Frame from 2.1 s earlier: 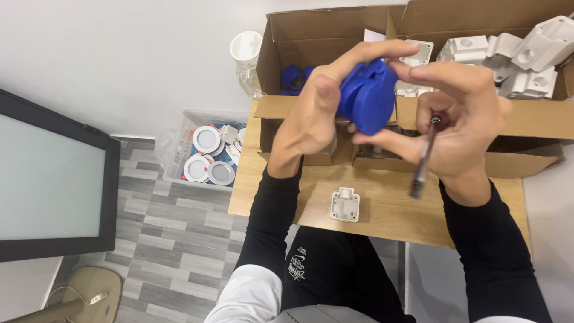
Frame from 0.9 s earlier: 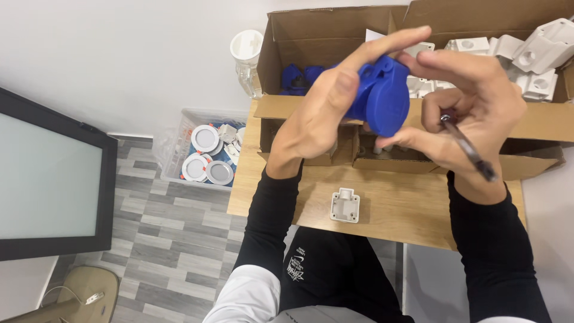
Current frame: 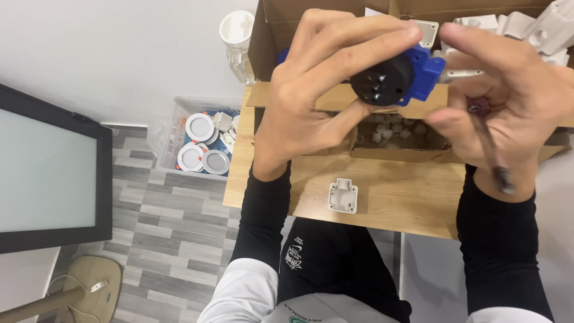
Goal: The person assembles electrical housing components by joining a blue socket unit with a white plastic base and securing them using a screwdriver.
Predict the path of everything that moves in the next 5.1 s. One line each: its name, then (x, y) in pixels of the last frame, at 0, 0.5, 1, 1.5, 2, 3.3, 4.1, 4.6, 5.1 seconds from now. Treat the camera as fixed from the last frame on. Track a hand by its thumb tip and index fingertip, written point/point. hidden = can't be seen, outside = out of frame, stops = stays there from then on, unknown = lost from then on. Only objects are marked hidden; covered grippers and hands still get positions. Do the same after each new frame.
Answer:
blue socket unit with flip lid: (396, 77) (401, 74) (418, 69) (407, 70) (410, 79) (418, 70) (428, 77) (409, 74) (415, 71)
orange-handled screwdriver: (478, 117) (478, 116) (494, 115) (492, 115) (490, 119) (484, 115) (492, 127) (479, 123) (479, 118)
left hand: (389, 73)/(411, 35) (397, 99)/(396, 29) (411, 116)/(401, 28) (391, 100)/(400, 41) (404, 119)/(403, 31) (398, 93)/(407, 52) (401, 87)/(422, 65) (402, 96)/(412, 37) (388, 84)/(412, 56)
right hand: (431, 107)/(461, 25) (428, 85)/(441, 67) (444, 88)/(479, 43) (463, 104)/(476, 27) (436, 107)/(465, 73) (443, 111)/(470, 20) (456, 110)/(475, 21) (435, 93)/(453, 52) (413, 107)/(456, 38)

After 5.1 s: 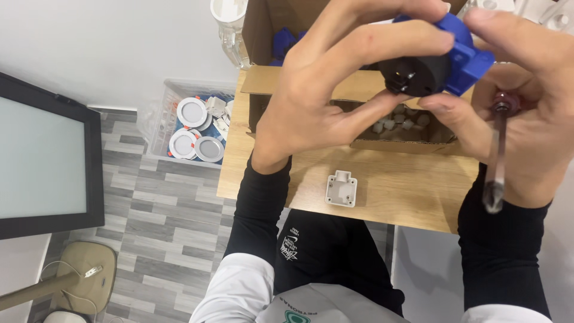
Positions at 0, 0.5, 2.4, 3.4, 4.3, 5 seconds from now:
blue socket unit with flip lid: (435, 58) (428, 61) (454, 58) (320, 15) hidden hidden
white plastic base: (341, 189) (341, 189) (341, 189) (341, 189) (350, 146) (529, 93)
orange-handled screwdriver: (501, 113) (505, 114) hidden (398, 165) (384, 157) (511, 159)
left hand: (404, 73)/(439, 41) (427, 79)/(446, 9) (414, 83)/(437, 44) (335, 19)/outside (371, 28)/(344, 7) (412, 136)/(458, 17)
right hand: (428, 99)/(483, 21) (445, 88)/(473, 48) (491, 93)/(520, 5) (371, 183)/(349, 155) (357, 181)/(330, 127) (408, 129)/(481, 72)

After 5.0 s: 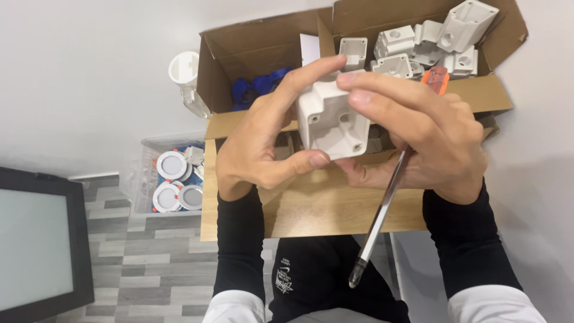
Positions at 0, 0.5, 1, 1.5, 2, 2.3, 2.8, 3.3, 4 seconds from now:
white plastic base: (334, 118) (328, 119) (324, 119) (312, 113) (303, 91) (296, 92) (295, 92) (308, 95) (322, 92)
orange-handled screwdriver: (405, 157) (412, 156) (409, 165) (405, 165) (385, 221) (386, 229) (390, 227) (390, 223) (461, 167)
left hand: (327, 154)/(336, 62) (312, 158)/(325, 58) (321, 172)/(312, 71) (313, 170)/(300, 67) (338, 125)/(282, 54) (332, 115)/(288, 54) (329, 112)/(289, 53) (331, 120)/(273, 82) (329, 111)/(286, 89)
right hand: (331, 148)/(361, 98) (339, 151)/(371, 106) (355, 135)/(362, 127) (342, 154)/(351, 125) (478, 307)/(500, 291) (481, 305)/(501, 288) (487, 311)/(483, 285) (478, 308)/(495, 289) (471, 201)/(446, 192)

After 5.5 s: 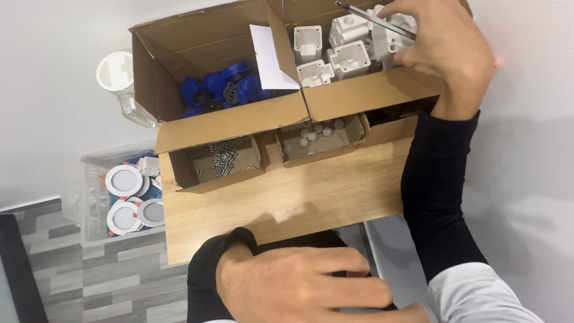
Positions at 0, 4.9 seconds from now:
orange-handled screwdriver: (404, 33) (377, 176)
left hand: (360, 322)/(416, 310) (197, 165)/(167, 161)
right hand: (396, 58)/(384, 15) (364, 171)/(365, 171)

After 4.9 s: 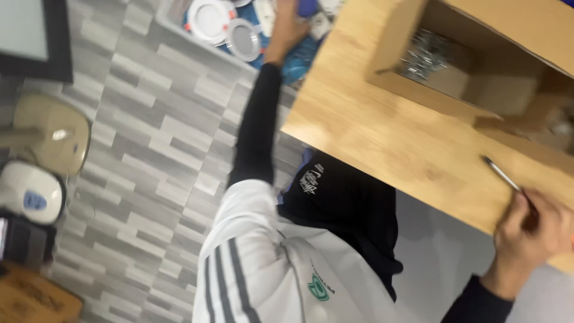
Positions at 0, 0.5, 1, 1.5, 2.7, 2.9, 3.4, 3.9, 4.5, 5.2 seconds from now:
assembled white housing with blue socket: (308, 8) (210, 59) (447, 183) (479, 201) (474, 197) (477, 196) (482, 197) (480, 191) (481, 192) (485, 193)
small white threaded cap: hidden hidden hidden (484, 200) hidden hidden hidden (487, 188) (491, 191) (506, 189)
left hand: (315, 19)/outside (209, 72)/(188, 42) (436, 199)/(459, 172) (480, 206)/(500, 196) (484, 217)/(500, 205) (476, 196)/(509, 204) (504, 214)/(515, 205) (495, 217)/(502, 186) (501, 217)/(505, 190) (521, 205)/(519, 191)
right hand: (526, 188)/(527, 190) (514, 189)/(521, 190) (472, 214)/(502, 200) (453, 203)/(495, 183) (449, 196)/(487, 179) (441, 195)/(489, 178) (452, 192)/(495, 179) (454, 189)/(496, 179) (452, 187)/(493, 178) (447, 191)/(495, 178)

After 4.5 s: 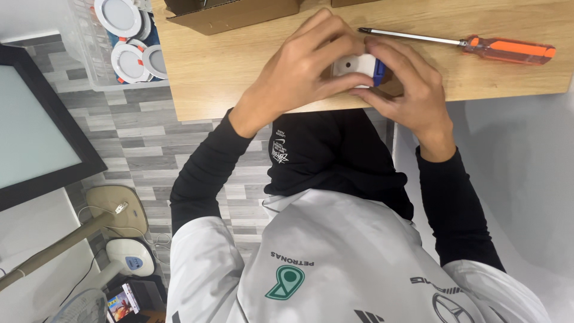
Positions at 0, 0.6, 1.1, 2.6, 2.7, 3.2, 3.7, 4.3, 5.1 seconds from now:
orange-handled screwdriver: (461, 43) (461, 43) (461, 43) (471, 103) (470, 103) (465, 102) (462, 108) (462, 115) (465, 113)
left hand: (377, 85)/(360, 55) (371, 61)/(361, 47) unknown
right hand: (349, 81)/(371, 47) (346, 88)/(373, 45) (353, 96)/(379, 45) (517, 115)/(525, 104) (517, 115)/(524, 105) (504, 109)/(507, 104) (483, 127)/(503, 121) (493, 129)/(507, 122) (511, 126)/(511, 106)

